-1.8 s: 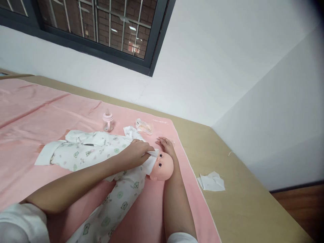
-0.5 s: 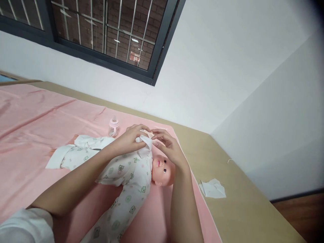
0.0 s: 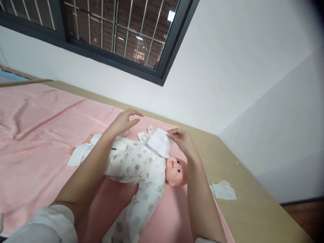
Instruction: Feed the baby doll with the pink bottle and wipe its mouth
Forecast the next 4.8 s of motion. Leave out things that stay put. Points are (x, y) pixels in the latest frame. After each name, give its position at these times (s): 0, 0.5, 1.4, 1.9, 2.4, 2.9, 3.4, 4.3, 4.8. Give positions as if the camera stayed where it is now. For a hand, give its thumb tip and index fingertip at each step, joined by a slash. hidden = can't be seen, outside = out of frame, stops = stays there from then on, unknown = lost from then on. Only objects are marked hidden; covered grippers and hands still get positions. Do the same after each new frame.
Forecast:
pink baby bottle: (125, 127) (125, 127) (125, 127) (125, 126) (125, 127) (124, 127) (138, 122) (155, 142) (152, 142)
clear bottle cap: hidden (181, 148) (181, 148) (182, 149) (184, 151) (184, 148) (185, 137) (175, 140) (173, 141)
white tissue: (160, 142) (167, 132) (157, 130) stops
left hand: (138, 120)/(143, 117) (121, 115)/(121, 111) (122, 119)/(121, 114) (123, 129)/(126, 118) (124, 131)/(126, 119) (124, 130)/(126, 121) (139, 128)/(144, 117) (155, 148)/(167, 135) (151, 147)/(162, 136)
right hand: (167, 134)/(169, 136) (170, 124)/(169, 119) (172, 133)/(169, 129) (180, 147)/(185, 144) (181, 151)/(188, 146) (180, 147)/(185, 144) (180, 141)/(183, 130) (168, 146)/(170, 131) (167, 147)/(168, 131)

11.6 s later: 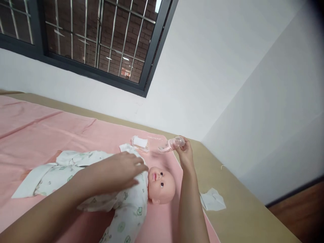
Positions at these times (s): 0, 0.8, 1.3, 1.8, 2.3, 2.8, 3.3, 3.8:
pink baby bottle: (169, 145) (139, 149) (138, 152) (138, 154) (129, 141) (115, 132) (109, 139) (106, 140)
clear bottle cap: (179, 142) (149, 145) (148, 147) (149, 150) (168, 139) (170, 161) stops
right hand: (174, 144)/(179, 138) (141, 154)/(149, 134) (144, 151)/(145, 140) (143, 154)/(144, 141) (165, 140)/(168, 131) (167, 159)/(171, 154) (173, 155)/(173, 155) (173, 156)/(173, 156)

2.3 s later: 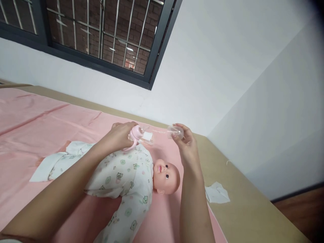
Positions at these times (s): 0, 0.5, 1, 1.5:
pink baby bottle: (135, 134) (121, 124) (115, 132) (112, 132)
clear bottle cap: (176, 132) (175, 154) stops
left hand: (133, 140)/(138, 132) (125, 130)/(121, 120) (110, 136)/(113, 125) (107, 135)/(108, 128)
right hand: (172, 133)/(175, 124) (172, 153)/(176, 148) (178, 149)/(178, 149) (178, 150)/(178, 149)

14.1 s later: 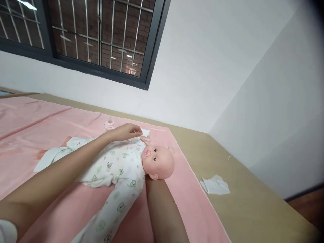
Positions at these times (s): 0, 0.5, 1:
baby doll in white pajamas: (112, 164) (115, 169) (116, 170)
left hand: (143, 134)/(142, 137) (166, 149)/(161, 153) (172, 150)/(166, 149)

